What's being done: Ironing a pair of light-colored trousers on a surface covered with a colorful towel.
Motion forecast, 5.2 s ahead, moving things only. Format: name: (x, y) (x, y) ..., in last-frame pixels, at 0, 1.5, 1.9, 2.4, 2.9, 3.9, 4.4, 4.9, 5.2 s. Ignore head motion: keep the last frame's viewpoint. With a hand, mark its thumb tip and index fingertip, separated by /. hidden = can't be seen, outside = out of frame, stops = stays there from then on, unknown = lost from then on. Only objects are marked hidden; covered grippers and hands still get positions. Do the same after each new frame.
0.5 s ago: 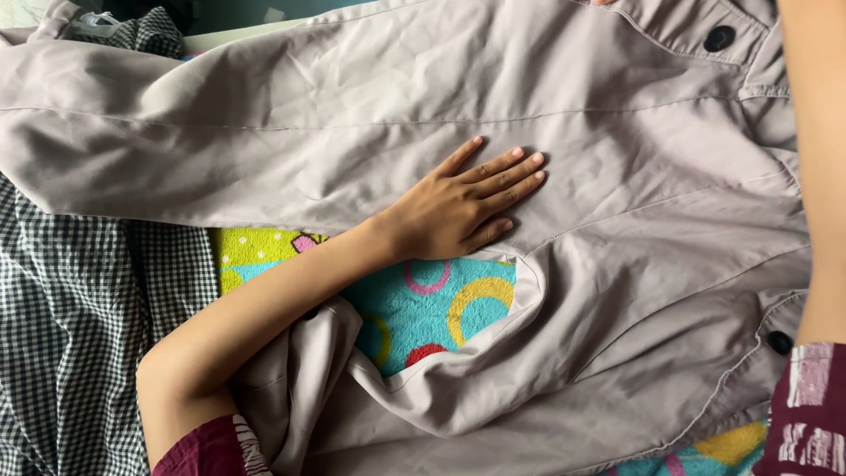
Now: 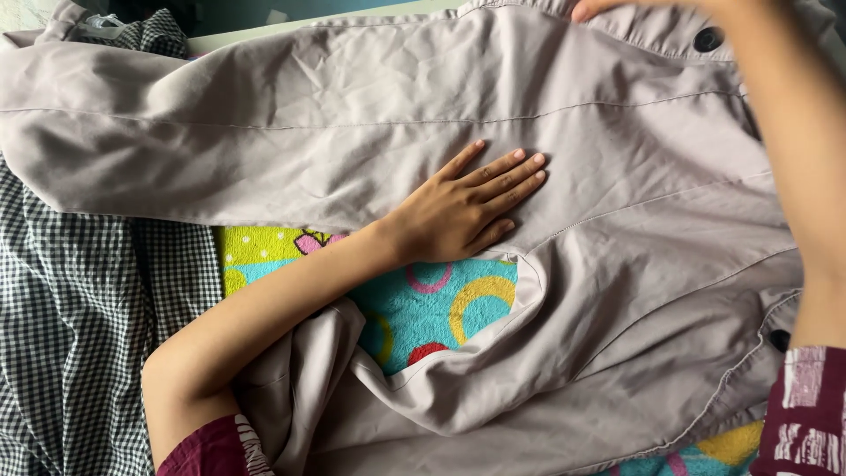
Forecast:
left hand: (513, 227)/(542, 173) (293, 208)/(233, 125) (333, 201)/(330, 134) (338, 206)/(330, 136) (340, 205)/(329, 135) (337, 205)/(325, 134) (324, 203)/(303, 125) (350, 210)/(346, 144) (415, 201)/(425, 131)

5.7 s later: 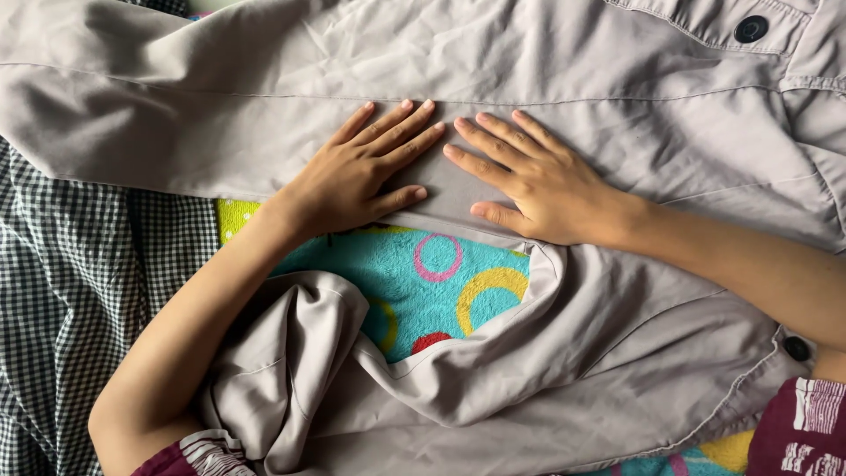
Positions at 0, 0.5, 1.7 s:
left hand: (424, 196)/(439, 121) (413, 221)/(432, 124) (398, 199)/(418, 111)

